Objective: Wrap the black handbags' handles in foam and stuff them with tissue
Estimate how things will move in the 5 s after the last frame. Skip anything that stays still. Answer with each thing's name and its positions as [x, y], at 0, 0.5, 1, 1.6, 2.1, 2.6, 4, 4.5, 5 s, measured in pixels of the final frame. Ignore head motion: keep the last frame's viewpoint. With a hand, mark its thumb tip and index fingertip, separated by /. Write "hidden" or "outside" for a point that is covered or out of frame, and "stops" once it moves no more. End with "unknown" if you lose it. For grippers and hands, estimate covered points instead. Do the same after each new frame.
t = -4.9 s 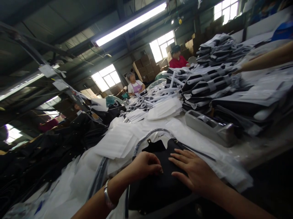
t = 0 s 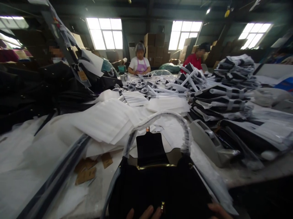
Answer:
black handbag with gold clasp: hidden hidden [154, 175] [151, 168] [151, 169] [150, 140] stops
thin white tissue sheet: hidden hidden hidden hidden hidden hidden [166, 104] [160, 103] [167, 157]

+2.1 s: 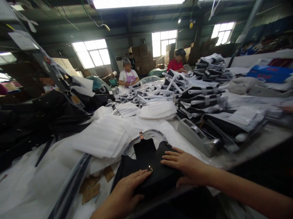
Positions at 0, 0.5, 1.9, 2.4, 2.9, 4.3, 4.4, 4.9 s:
black handbag with gold clasp: [149, 172] [146, 145] stops
thin white tissue sheet: hidden hidden [154, 109] [149, 110] [160, 158] [146, 168] [146, 170] [146, 172]
left hand: [137, 194]/[152, 171] [139, 184]/[154, 175] unknown
right hand: [177, 186]/[160, 162] [170, 178]/[160, 170] [154, 116]/[154, 112] [158, 107]/[152, 105] [174, 160]/[164, 164] [163, 182]/[145, 176] [164, 181]/[147, 175] [165, 182]/[149, 174]

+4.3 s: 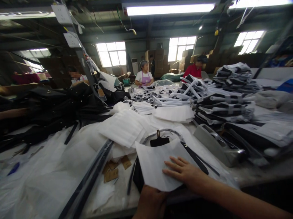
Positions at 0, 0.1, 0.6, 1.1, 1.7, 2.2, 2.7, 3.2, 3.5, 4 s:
left hand: [165, 197]/[175, 183] [165, 197]/[173, 181] [162, 197]/[174, 183] [173, 181]/[179, 173] [167, 179]/[170, 168] [167, 180]/[170, 169] stops
right hand: [181, 180]/[163, 171] [181, 180]/[164, 170] [182, 181]/[166, 170] [179, 179]/[167, 169] [184, 176]/[168, 167] [186, 179]/[167, 169] [190, 182]/[168, 168] [186, 182]/[168, 170] [189, 180]/[169, 167] [185, 192]/[173, 165]

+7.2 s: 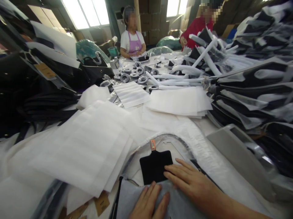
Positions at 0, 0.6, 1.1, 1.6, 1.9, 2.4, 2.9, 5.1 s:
black handbag with gold clasp: [158, 176] [158, 176] outside outside outside outside outside [169, 210]
thin white tissue sheet: [163, 202] outside outside stops
left hand: [164, 212]/[169, 196] outside/[170, 202] outside/[171, 206] outside outside outside outside outside
right hand: [176, 187]/[165, 177] outside/[167, 189] [151, 164]/[152, 163] outside outside outside [170, 218]/[170, 216] unknown

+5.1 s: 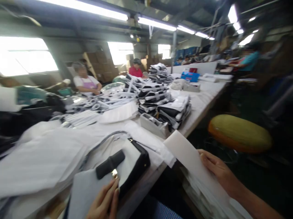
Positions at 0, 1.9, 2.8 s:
folded white foam strip: [192, 159] [115, 178] [114, 178]
right hand: [198, 154]/[189, 153] [123, 185]/[108, 181] [130, 186]/[119, 185]

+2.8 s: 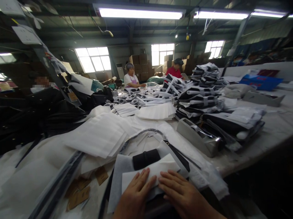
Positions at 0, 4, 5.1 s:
right hand: [170, 196]/[159, 188] [198, 163]/[191, 150] [175, 187]/[163, 176]

